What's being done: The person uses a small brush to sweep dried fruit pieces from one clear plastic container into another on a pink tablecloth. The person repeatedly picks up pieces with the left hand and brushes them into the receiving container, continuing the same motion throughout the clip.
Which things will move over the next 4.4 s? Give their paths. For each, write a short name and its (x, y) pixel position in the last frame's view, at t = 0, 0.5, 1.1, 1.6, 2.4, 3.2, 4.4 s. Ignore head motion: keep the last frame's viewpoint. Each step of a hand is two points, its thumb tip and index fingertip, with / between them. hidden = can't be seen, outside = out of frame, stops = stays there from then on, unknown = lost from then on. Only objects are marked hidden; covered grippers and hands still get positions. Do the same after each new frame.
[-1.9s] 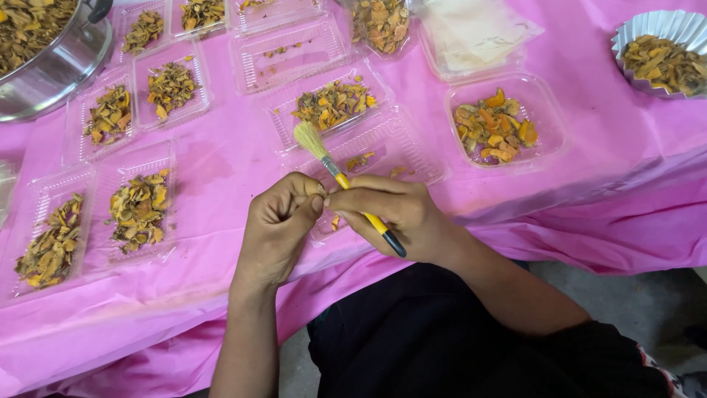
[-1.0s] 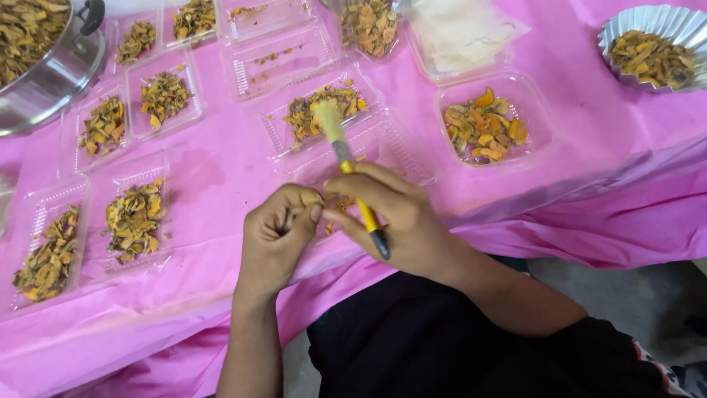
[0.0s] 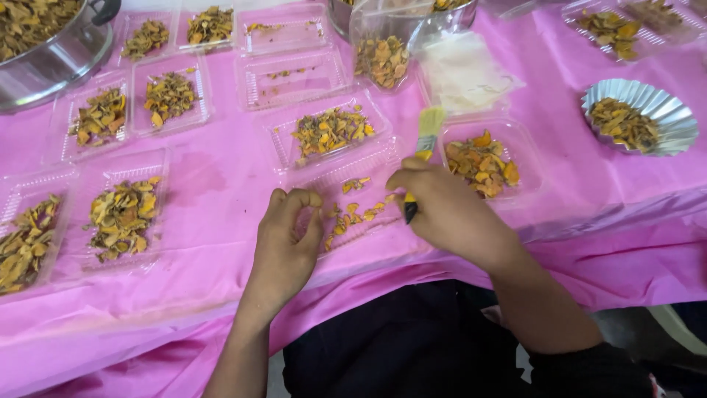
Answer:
yellow-handled paintbrush: (421, 164) (387, 186) (366, 200) (396, 221) (381, 256) (345, 207) (386, 251)
small dried fruit piece: hidden (343, 209) (324, 220) (314, 214) (306, 209) (320, 223) (307, 212)
left hand: (318, 218)/(322, 208) (338, 224)/(340, 222) (323, 222)/(330, 225) (312, 214)/(312, 227) (311, 218)/(315, 224) (312, 210)/(327, 217) (305, 222)/(303, 224)
right hand: (409, 198)/(390, 193) (353, 211)/(347, 208) (330, 225)/(326, 218) (413, 238)/(378, 193) (393, 280)/(364, 268) (331, 223)/(322, 225) (387, 262)/(363, 242)

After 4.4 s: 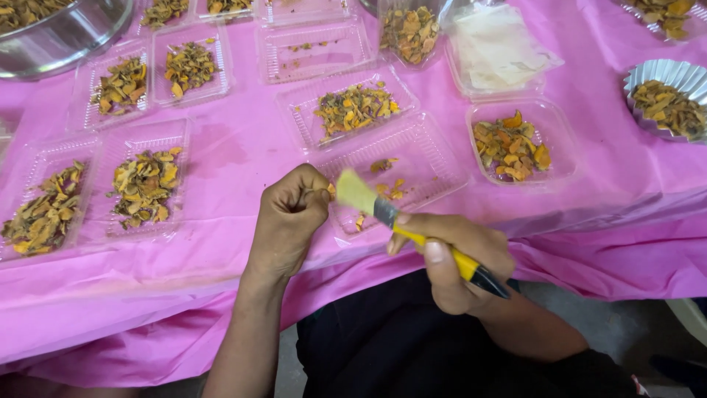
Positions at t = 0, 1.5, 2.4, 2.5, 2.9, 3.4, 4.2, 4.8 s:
yellow-handled paintbrush: (418, 231) (426, 149) (394, 169) (392, 171) (381, 182) (419, 184) (424, 236) (383, 169)
small dried fruit piece: hidden hidden (369, 187) (368, 188) (361, 193) (357, 189) stops
left hand: (329, 200)/(328, 202) (336, 177)/(342, 164) (362, 190)/(373, 194) (366, 194)/(377, 198) (357, 197)/(363, 205) (352, 189)/(354, 202) (346, 186)/(351, 199) (349, 193)/(356, 202)
right hand: (418, 242)/(393, 221) (426, 179)/(399, 171) (376, 195)/(368, 189) (373, 198)/(367, 192) (373, 198)/(360, 193) (411, 199)/(391, 185) (437, 241)/(411, 237) (365, 193)/(356, 191)

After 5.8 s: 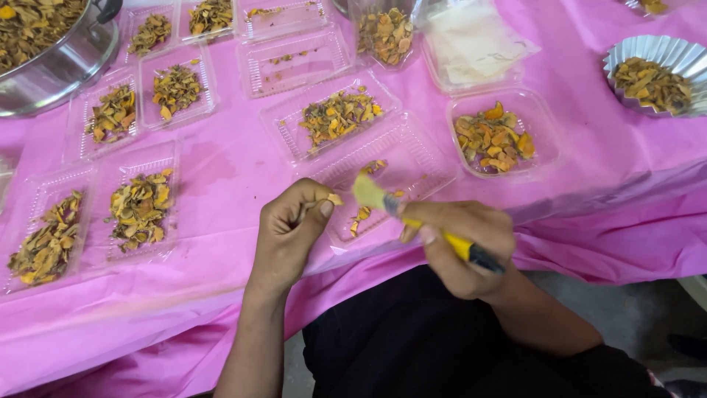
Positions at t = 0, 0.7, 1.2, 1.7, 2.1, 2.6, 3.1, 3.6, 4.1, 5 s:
yellow-handled paintbrush: (425, 222) (555, 72) (404, 148) (388, 149) (391, 168) (422, 185) (391, 245) (393, 245) (376, 201) (438, 229)
small dried fruit piece: hidden hidden hidden hidden (344, 195) (337, 192) (325, 190) (330, 195) (332, 200) (336, 196)
right hand: (421, 230)/(398, 216) (522, 84)/(516, 86) (379, 208)/(373, 199) (371, 193)/(370, 197) (358, 202)/(344, 204) (416, 203)/(398, 163) (386, 251)/(368, 252) (383, 247)/(376, 258) (359, 223)/(352, 222) (449, 238)/(417, 217)

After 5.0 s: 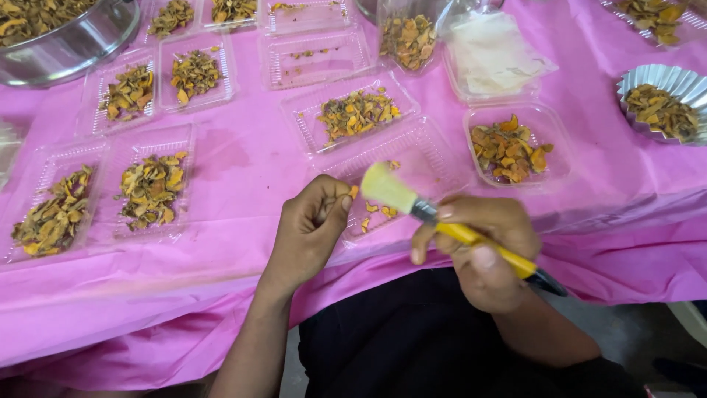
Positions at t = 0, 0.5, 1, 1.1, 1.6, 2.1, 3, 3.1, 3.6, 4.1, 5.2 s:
yellow-handled paintbrush: (460, 230) (439, 169) (543, 132) (592, 103) (393, 150) (391, 157) (375, 189) (373, 186) (379, 169) (379, 172) (424, 217)
small dried fruit piece: hidden hidden hidden hidden hidden hidden (357, 194) (357, 195) (353, 188) (348, 190) (344, 184)
left hand: (346, 202)/(354, 209) (351, 204)/(360, 209) (353, 198)/(353, 184) (352, 199)/(349, 183) (344, 201)/(349, 188) (346, 200)/(351, 192) (355, 194)/(364, 202) (356, 197)/(364, 202) (353, 197)/(359, 206) (347, 198)/(348, 213) (339, 193)/(341, 207)
right hand: (470, 239)/(439, 216) (426, 182)/(402, 178) (491, 142)/(495, 138) (539, 111)/(544, 113) (388, 172)/(381, 170) (384, 177)/(375, 178) (370, 203)/(357, 211) (367, 203)/(355, 210) (360, 195)/(360, 187) (366, 195)/(363, 192) (420, 225)/(399, 205)

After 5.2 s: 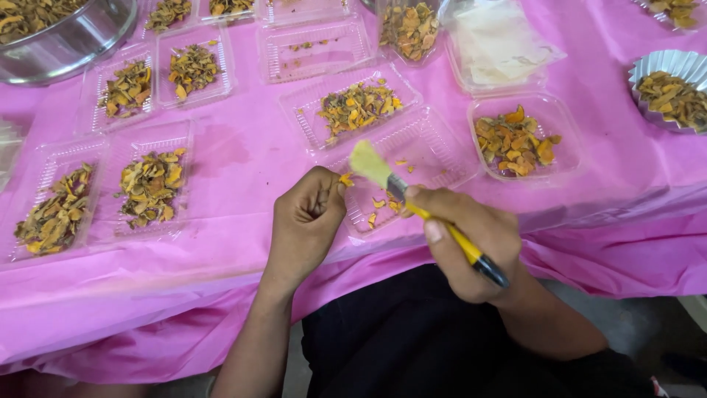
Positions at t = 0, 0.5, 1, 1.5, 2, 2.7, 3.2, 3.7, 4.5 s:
yellow-handled paintbrush: (428, 213) (365, 173) (376, 176) (408, 234) (429, 226) (521, 120) (510, 132) (433, 128) (384, 159)
left hand: (340, 188)/(342, 203) (344, 194)/(343, 213) (345, 200)/(353, 205) (336, 190)/(339, 198) (339, 191)/(342, 201) (352, 196)/(350, 176) (311, 201)/(333, 172) (322, 183)/(325, 177) (338, 198)/(346, 205)
right hand: (424, 221)/(402, 201) (359, 196)/(342, 191) (360, 190)/(344, 182) (414, 243)/(388, 220) (431, 234)/(400, 215) (485, 133)/(484, 128) (497, 148)/(478, 135) (436, 178)/(388, 156) (352, 193)/(338, 189)

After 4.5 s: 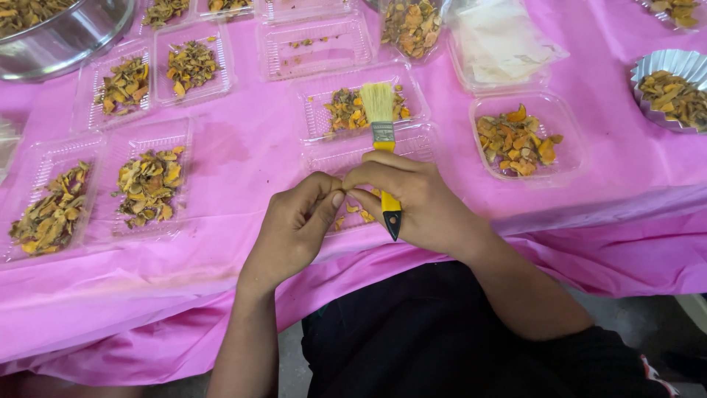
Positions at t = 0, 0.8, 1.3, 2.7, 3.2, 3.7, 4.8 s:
yellow-handled paintbrush: (386, 158) (418, 203) (423, 189) (588, 90) (374, 168) (370, 148) (367, 183)
small dried fruit piece: hidden hidden hidden hidden (349, 207) (347, 191) (329, 195)
left hand: (339, 198)/(348, 204) (329, 188)/(322, 205) (326, 189)/(322, 204) (328, 197)/(336, 190) (328, 196)/(335, 195) (345, 203)/(348, 203) (329, 208)/(330, 215)
right hand: (353, 193)/(339, 189) (423, 194)/(397, 178) (421, 183)/(398, 175) (552, 89)/(542, 95) (376, 215)/(354, 215) (352, 191)/(347, 189) (365, 202)/(338, 197)

